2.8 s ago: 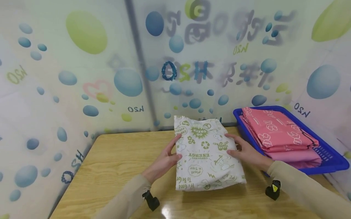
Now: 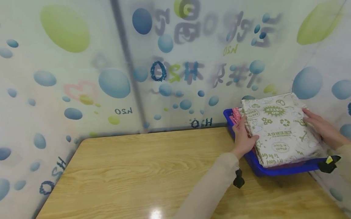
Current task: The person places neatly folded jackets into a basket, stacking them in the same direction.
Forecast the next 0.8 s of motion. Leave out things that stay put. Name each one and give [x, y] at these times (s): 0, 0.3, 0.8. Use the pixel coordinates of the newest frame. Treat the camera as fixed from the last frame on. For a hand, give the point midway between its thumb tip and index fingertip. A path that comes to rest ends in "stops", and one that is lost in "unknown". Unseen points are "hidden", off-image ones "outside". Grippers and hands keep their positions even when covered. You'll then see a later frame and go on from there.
folded white jacket with green print: [282, 130] [277, 132] [271, 133]
left hand: [251, 125] [255, 133] [252, 133]
right hand: [301, 113] [290, 114] unknown

